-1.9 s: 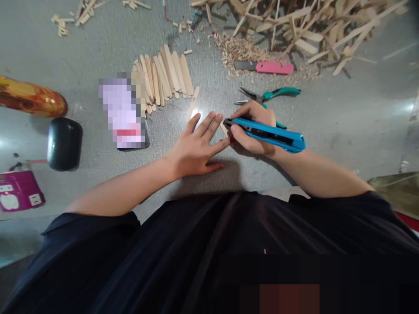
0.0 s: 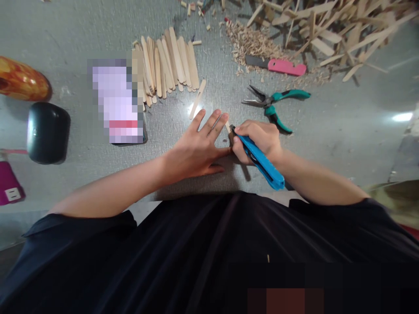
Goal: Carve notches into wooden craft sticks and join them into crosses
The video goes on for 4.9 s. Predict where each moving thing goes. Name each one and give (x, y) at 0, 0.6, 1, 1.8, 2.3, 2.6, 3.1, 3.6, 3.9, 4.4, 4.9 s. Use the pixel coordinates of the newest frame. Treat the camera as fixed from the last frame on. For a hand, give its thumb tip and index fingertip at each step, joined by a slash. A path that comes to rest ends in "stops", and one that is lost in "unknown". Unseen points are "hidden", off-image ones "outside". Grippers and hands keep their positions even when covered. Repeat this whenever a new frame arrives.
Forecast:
blue utility knife: (260, 160) (267, 160) (262, 156) (262, 155) (260, 156) (260, 158) (259, 161) (264, 159) (270, 160) (286, 142) (281, 140)
wooden craft stick: (229, 131) (230, 133) (230, 132) (230, 133) (230, 133) (230, 133) (230, 133) (230, 134) (231, 135) (230, 139) (211, 169)
left hand: (220, 167)/(233, 143) (220, 167)/(234, 144) (222, 167)/(236, 144) (221, 166)/(236, 144) (222, 169)/(234, 144) (221, 168)/(234, 145) (219, 168)/(234, 145) (221, 169)/(236, 145) (221, 169)/(235, 147) (221, 159)/(234, 129) (225, 149)/(214, 140)
right hand: (235, 141)/(232, 140) (236, 142)/(239, 132) (232, 139)/(235, 129) (232, 138)/(234, 129) (233, 137)/(229, 129) (233, 140)/(231, 135) (234, 143)/(231, 139) (236, 141)/(234, 133) (240, 141)/(243, 131) (249, 125)/(254, 119) (248, 124)/(251, 114)

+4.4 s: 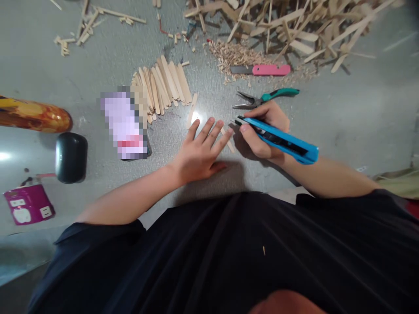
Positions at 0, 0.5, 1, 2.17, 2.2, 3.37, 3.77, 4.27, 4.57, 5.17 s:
blue utility knife: (279, 140) (274, 138) (270, 134) (261, 132) (261, 132) (250, 85) (236, 147) (233, 161) (234, 163) (235, 164)
wooden craft stick: (228, 142) (213, 173) (222, 175) (207, 124) (208, 123) (201, 122) (199, 122) (208, 129) (210, 132) (212, 133)
left hand: (222, 163)/(231, 133) (224, 153)/(213, 145) (220, 174)/(211, 169) (210, 128)/(204, 131) (209, 127)/(204, 131) (206, 127)/(200, 134) (204, 127)/(200, 133) (212, 135)/(209, 142) (212, 136)/(211, 146) (215, 139)/(210, 147)
right hand: (240, 128)/(245, 122) (240, 127)/(242, 117) (237, 124)/(238, 111) (243, 127)/(244, 104) (241, 130)/(243, 107) (237, 131)/(227, 126) (228, 148)/(223, 125) (214, 137)/(216, 146) (213, 138)/(219, 150) (210, 139)/(221, 152)

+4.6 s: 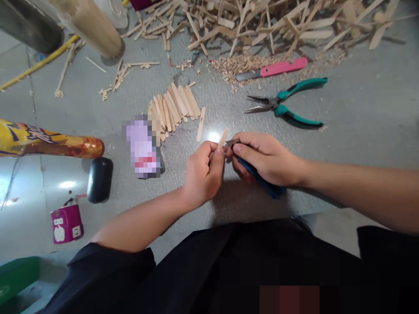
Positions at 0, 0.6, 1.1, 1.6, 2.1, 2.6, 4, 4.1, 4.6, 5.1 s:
blue utility knife: (256, 173) (258, 175) (255, 180) (260, 152) (315, 146) (316, 146) (318, 145) (319, 145) (319, 135) (317, 138)
wooden craft stick: (222, 140) (224, 141) (225, 140) (228, 145) (227, 150) stops
left hand: (224, 144)/(226, 156) (227, 146)/(225, 158) (228, 147)/(226, 154) (222, 147)/(222, 156) (221, 152)/(217, 160) (221, 152)/(218, 159) (223, 149)/(216, 158) (222, 150)/(215, 158) (221, 149)/(215, 158) (224, 149)/(216, 158)
right hand: (225, 146)/(235, 159) (223, 148)/(238, 161) (225, 150)/(236, 160) (240, 149)/(237, 146) (234, 157)/(241, 148) (235, 156)/(241, 148) (234, 154)/(236, 151) (236, 154)/(238, 151) (235, 155)/(239, 153) (236, 155)/(242, 151)

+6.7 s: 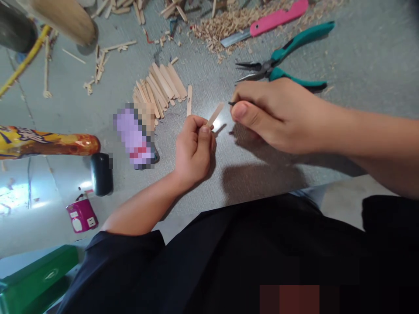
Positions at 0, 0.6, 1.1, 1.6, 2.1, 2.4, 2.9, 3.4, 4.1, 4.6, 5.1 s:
blue utility knife: (233, 103) (247, 152) (252, 153) (255, 158) (253, 166) (255, 167) (258, 158) (258, 154) (258, 159) (258, 171) (258, 159)
wooden craft stick: (213, 117) (209, 118) (213, 121) (214, 122) (216, 124) stops
left hand: (206, 122)/(208, 132) (210, 124)/(213, 136) (213, 125)/(216, 139) (214, 128)/(214, 140) (218, 133)/(213, 143) (218, 134)/(213, 146) (218, 134)/(216, 147) (219, 136)/(219, 148) stops
right hand: (222, 109)/(243, 123) (208, 119)/(224, 142) (210, 122)/(227, 140) (211, 122)/(225, 139) (206, 128)/(225, 142) (217, 133)/(222, 142) (208, 129)/(226, 143) (210, 132)/(231, 146) (214, 131)/(228, 145) (215, 138)/(228, 148) (208, 134)/(233, 148)

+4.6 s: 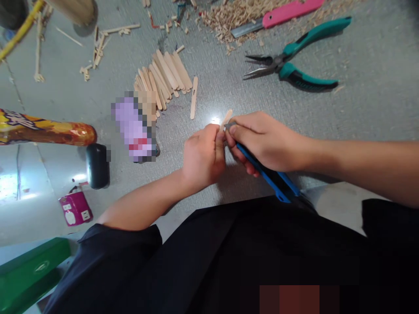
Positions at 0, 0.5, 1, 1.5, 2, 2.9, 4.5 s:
blue utility knife: (263, 168) (266, 156) (265, 152) (265, 153) (263, 154) (261, 153) (262, 157)
right hand: (220, 133)/(233, 144) (215, 128)/(240, 144) (217, 129)/(240, 145) (215, 131)/(240, 146) (216, 127)/(236, 142) (220, 116)/(232, 136) (219, 119)/(232, 138)

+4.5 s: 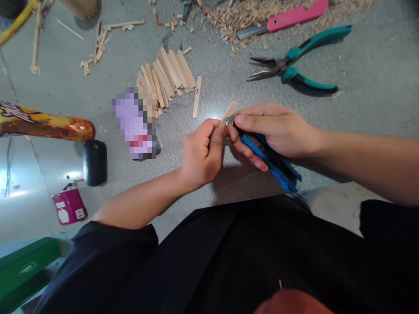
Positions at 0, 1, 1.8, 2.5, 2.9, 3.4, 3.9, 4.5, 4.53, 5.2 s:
blue utility knife: (265, 157) (265, 154) (266, 152) (266, 144) (266, 152) (259, 159) (252, 160) (256, 157) (258, 156) (261, 158)
right hand: (224, 118)/(235, 138) (220, 118)/(235, 138) (220, 119)/(237, 138) (227, 107)/(237, 127) (219, 118)/(236, 135) (217, 116)/(234, 139) (221, 121)/(233, 143) (220, 116)/(232, 138) stops

